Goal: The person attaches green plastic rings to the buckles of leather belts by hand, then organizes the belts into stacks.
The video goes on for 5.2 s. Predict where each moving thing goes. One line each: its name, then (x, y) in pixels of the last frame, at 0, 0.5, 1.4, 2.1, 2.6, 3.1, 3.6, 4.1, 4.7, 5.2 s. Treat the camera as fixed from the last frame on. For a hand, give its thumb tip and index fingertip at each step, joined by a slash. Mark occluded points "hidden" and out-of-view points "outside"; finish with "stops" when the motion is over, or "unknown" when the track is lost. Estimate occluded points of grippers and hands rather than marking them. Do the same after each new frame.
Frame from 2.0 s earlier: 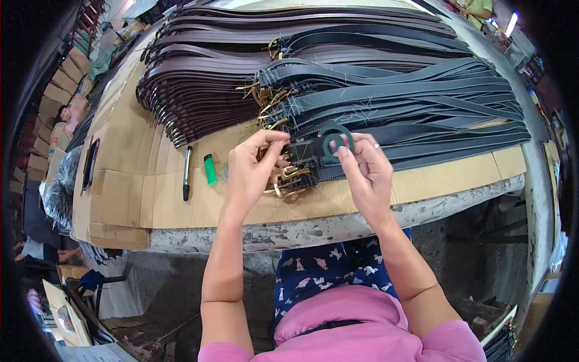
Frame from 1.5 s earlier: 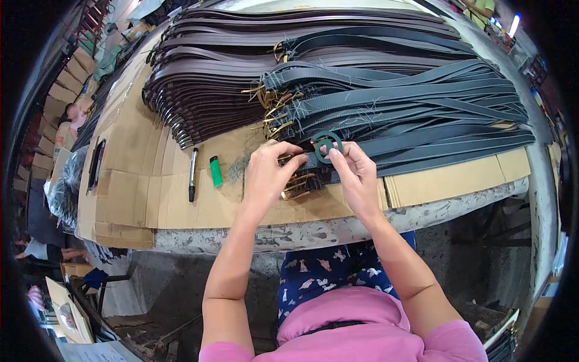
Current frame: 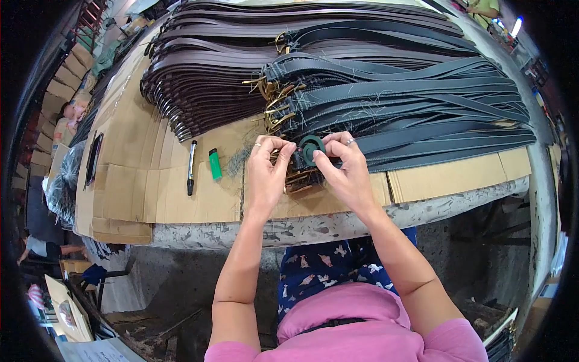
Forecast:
green ring-handled snips: (310, 149) (310, 151) (330, 150) (330, 158) (336, 154) (378, 149) (460, 147) (454, 163) (491, 159) (470, 156)
dark leather belt with gold buckle: (414, 140) (412, 141) (416, 141) (419, 146) (424, 147) (449, 151) (462, 160) (458, 172) (423, 186) (432, 185)
left hand: (292, 145)/(287, 148) (289, 144)/(284, 149) (273, 157)/(269, 145) (307, 156)/(303, 155) (288, 145)/(284, 139) (315, 174)/(316, 158) (273, 199)/(276, 188) (266, 192)/(258, 175) (317, 251)/(319, 204) (261, 197)/(250, 163)
right hand: (317, 155)/(326, 160) (317, 156)/(327, 162) (336, 156)/(340, 162) (337, 164)/(344, 169) (343, 159)/(345, 166) (390, 156)/(381, 153) (463, 153)/(460, 153) (462, 169)/(460, 161) (492, 163)/(493, 159) (476, 155)/(471, 149)

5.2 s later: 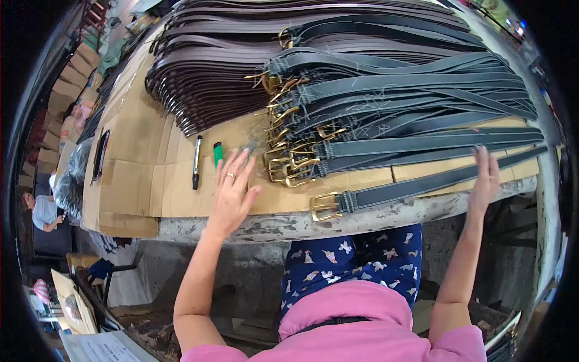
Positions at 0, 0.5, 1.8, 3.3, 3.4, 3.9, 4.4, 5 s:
green ring-handled snips: (477, 152) (359, 157) (190, 233) (332, 164) (332, 165) (356, 140) (347, 147) (345, 148)
dark leather belt with gold buckle: (422, 145) (422, 145) (422, 145) (428, 143) (428, 144) (435, 143) stops
left hand: (264, 191)/(253, 158) (320, 168)/(313, 164) (317, 165)/(314, 168) (315, 164)/(313, 162) (315, 165)/(313, 162) (316, 155)/(307, 134) (328, 143)/(324, 143) (328, 143)/(324, 143)
right hand: (483, 151)/(478, 145) (363, 155)/(362, 160) (189, 235)/(186, 227) (339, 175)/(347, 176) (339, 175)/(347, 176) (362, 148)/(365, 153) (352, 154)/(359, 159) (349, 155)/(358, 159)

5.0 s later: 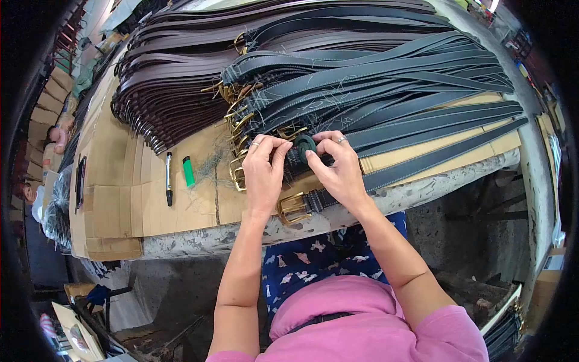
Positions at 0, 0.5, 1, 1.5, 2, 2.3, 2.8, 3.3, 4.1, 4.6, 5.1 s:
green ring-handled snips: (305, 148) (317, 154) (320, 158) (313, 162) (312, 162) (312, 163) (296, 150) (287, 151) (314, 137) (297, 143) (295, 146)
dark leather belt with gold buckle: (400, 131) (401, 133) (407, 135) (407, 137) (405, 139) (404, 139) (394, 137) (382, 136) (393, 134) (391, 139) (391, 140)
left hand: (287, 145)/(283, 145) (278, 157)/(280, 149) (290, 166)/(292, 161) (291, 165)/(293, 161) (291, 166)/(291, 162) (289, 163)/(290, 159) (269, 152)/(266, 154) (271, 151)/(267, 152) (277, 174)/(276, 155) (253, 157)/(257, 155) (266, 153)/(261, 153)
right hand: (310, 154)/(320, 157) (322, 161)/(329, 165) (326, 165)/(332, 169) (319, 170)/(328, 172) (318, 172)/(326, 172) (318, 171)/(327, 172) (303, 157)/(311, 158) (293, 154)/(301, 156) (320, 145)/(324, 147) (304, 146)/(304, 155) (300, 147)/(304, 160)

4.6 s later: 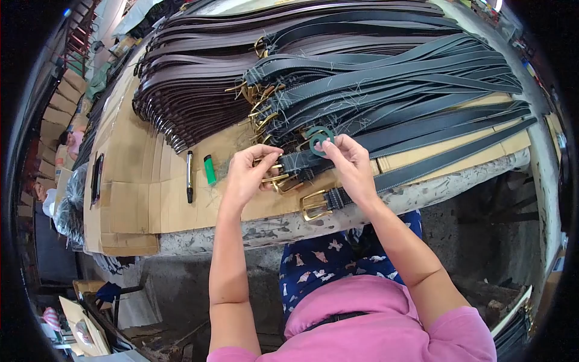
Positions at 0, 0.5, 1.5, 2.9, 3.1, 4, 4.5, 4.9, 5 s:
green ring-handled snips: (319, 141) (317, 144) (311, 151) (306, 166) (305, 167) (320, 163) (316, 166) (321, 163) (323, 163)
left hand: (276, 155)/(280, 153) (289, 151)/(284, 151) (286, 150)/(282, 153) (277, 162)/(276, 166) unknown
right hand: (325, 144)/(326, 154) (321, 146)/(326, 158) (315, 155)/(322, 160) (313, 171)/(322, 173) (311, 174)/(319, 174) (328, 170)/(336, 173) (323, 174)/(331, 173) (328, 169)/(336, 173) (328, 169)/(336, 173)

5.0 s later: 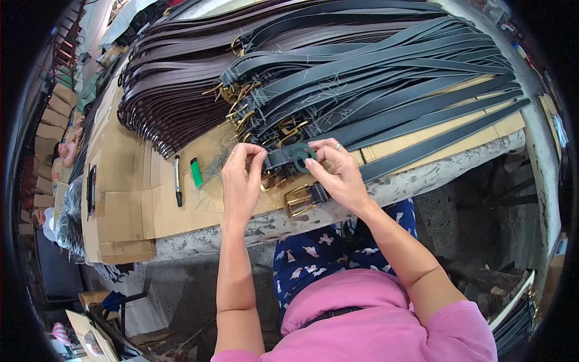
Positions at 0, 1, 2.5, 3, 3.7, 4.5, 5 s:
green ring-handled snips: (302, 157) (316, 153) (404, 111) (452, 117) (466, 109) (308, 130) (285, 140)
dark leather belt with gold buckle: (389, 127) (391, 128) (405, 116) (418, 124) (421, 148) (413, 150) (413, 150)
left hand: (261, 153)/(259, 154) (283, 181)/(274, 150) (279, 196)/(277, 178) (258, 197)/(253, 189) (334, 200)/(321, 179) (254, 179)/(250, 151) (270, 157)/(256, 149)
right hand: (307, 164)/(316, 166) (322, 159)/(327, 162) (412, 116)/(405, 117) (456, 120)/(451, 123) (468, 118)/(464, 116) (318, 139)/(321, 140) (292, 145)/(294, 147)

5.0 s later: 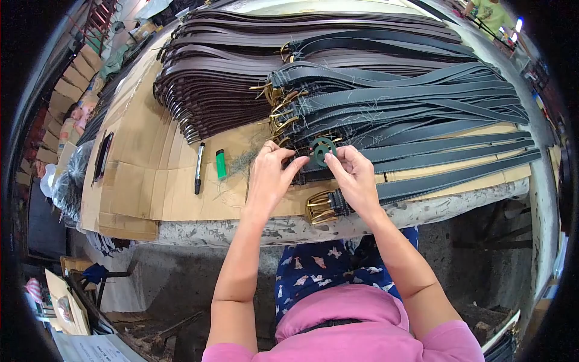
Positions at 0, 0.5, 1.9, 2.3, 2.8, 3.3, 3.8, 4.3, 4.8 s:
green ring-handled snips: (322, 151) (310, 159) (303, 167) (296, 172) (296, 174) (307, 172) (317, 174) (313, 174) (311, 174)
dark leather belt with gold buckle: (412, 148) (410, 150) (401, 152) stops
left hand: (305, 164)/(291, 154) (293, 156)/(289, 156) (290, 178)/(285, 172) (283, 173)/(279, 174) (283, 171)/(279, 172) (277, 168)/(276, 165) (291, 176)/(296, 168) stops
right hand: (328, 157)/(329, 160) (317, 164)/(326, 167) (310, 175)/(319, 175) (304, 182)/(313, 181) (304, 183)/(312, 181) (313, 179)/(322, 179) (320, 181)/(330, 183) (317, 182)/(325, 184) (316, 183)/(324, 184)

